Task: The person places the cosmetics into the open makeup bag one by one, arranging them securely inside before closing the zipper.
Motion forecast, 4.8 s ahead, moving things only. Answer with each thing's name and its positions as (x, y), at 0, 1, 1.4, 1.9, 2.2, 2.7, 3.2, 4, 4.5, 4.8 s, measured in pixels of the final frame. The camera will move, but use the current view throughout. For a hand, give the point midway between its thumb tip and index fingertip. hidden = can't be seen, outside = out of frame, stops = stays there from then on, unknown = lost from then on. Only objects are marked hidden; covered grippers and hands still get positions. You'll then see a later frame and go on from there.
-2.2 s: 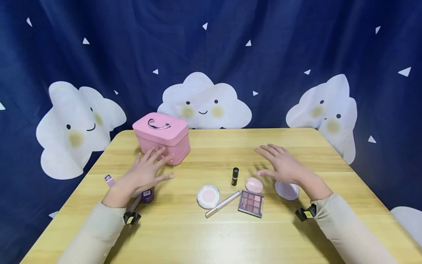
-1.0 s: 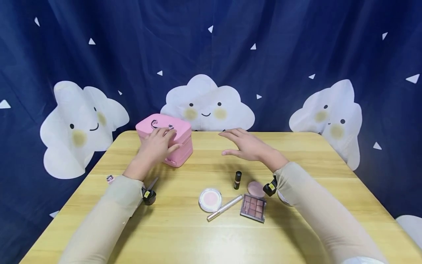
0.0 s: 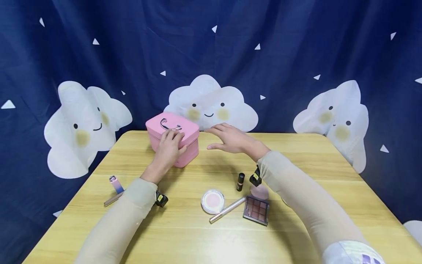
pink makeup case: (173, 139) (192, 140) (197, 139) (210, 141) (217, 143) (230, 146) (242, 148) stops
left hand: (184, 140) (193, 141) (196, 142) (209, 145) (215, 147) (228, 151) (240, 153) (236, 156) (240, 148) (237, 143)
right hand: (204, 139) (202, 138) (206, 140) (219, 143) (227, 147) (242, 153) (254, 155) (250, 158) (243, 152) (245, 148)

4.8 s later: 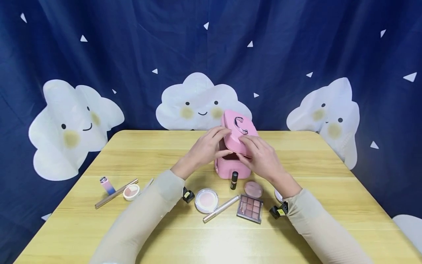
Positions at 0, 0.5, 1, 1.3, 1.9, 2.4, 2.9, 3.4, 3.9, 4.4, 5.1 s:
pink makeup case: (235, 149) (235, 150) (234, 151) (231, 152) (225, 152) stops
black lipstick tube: (234, 180) (234, 180) (234, 180) (234, 180) (234, 180) (234, 180) (233, 182) (233, 182) (238, 181) (234, 156) (229, 142)
left hand: (230, 142) (229, 154) (224, 163) (218, 166) (209, 167) (222, 170) (236, 181) (237, 179) (237, 178) (235, 153) (231, 138)
right hand: (238, 147) (243, 141) (251, 134) (253, 134) (255, 135) (262, 138) stops

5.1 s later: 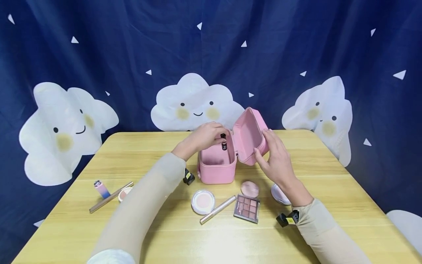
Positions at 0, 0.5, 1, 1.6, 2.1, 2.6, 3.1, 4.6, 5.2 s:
left hand: (226, 138) (228, 135) (226, 138) (228, 135) (223, 134) (222, 135) (208, 140) (163, 183) (148, 195)

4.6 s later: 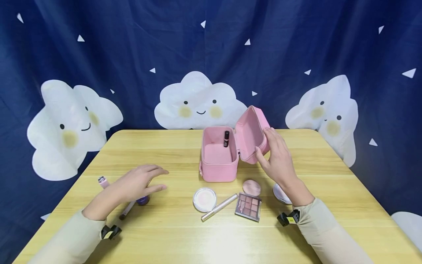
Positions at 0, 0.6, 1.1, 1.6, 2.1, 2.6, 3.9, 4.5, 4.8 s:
small purple jar: (142, 199) (142, 199) (142, 198) (142, 198) (144, 197) (152, 183) (196, 148) (211, 140) (218, 139)
left hand: (165, 181) (151, 192) (145, 200) (142, 200) (144, 198) (152, 184) (196, 148) (212, 140) (219, 140)

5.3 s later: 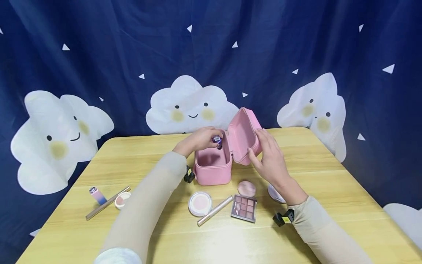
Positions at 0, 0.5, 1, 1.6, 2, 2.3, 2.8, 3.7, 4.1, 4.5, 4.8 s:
small purple jar: (217, 141) (219, 143) (219, 147) (219, 151) stops
left hand: (220, 142) (221, 146) (221, 151) (219, 153) (216, 154) (216, 156) (215, 152) (204, 153) (193, 159) (181, 168) (174, 176)

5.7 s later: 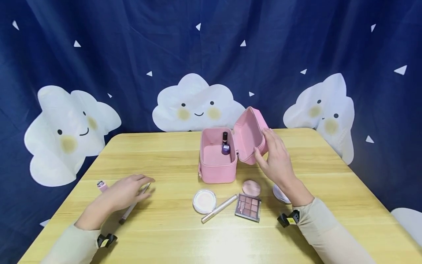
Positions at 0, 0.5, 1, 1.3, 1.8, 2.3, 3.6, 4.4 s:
small round white eyeshadow pot: (130, 195) (130, 195) (130, 195) (130, 195) (130, 195) (134, 193) (148, 180) (180, 165)
left hand: (150, 189) (149, 193) (151, 197) (150, 195) (139, 192) (137, 195) (151, 180) (185, 166)

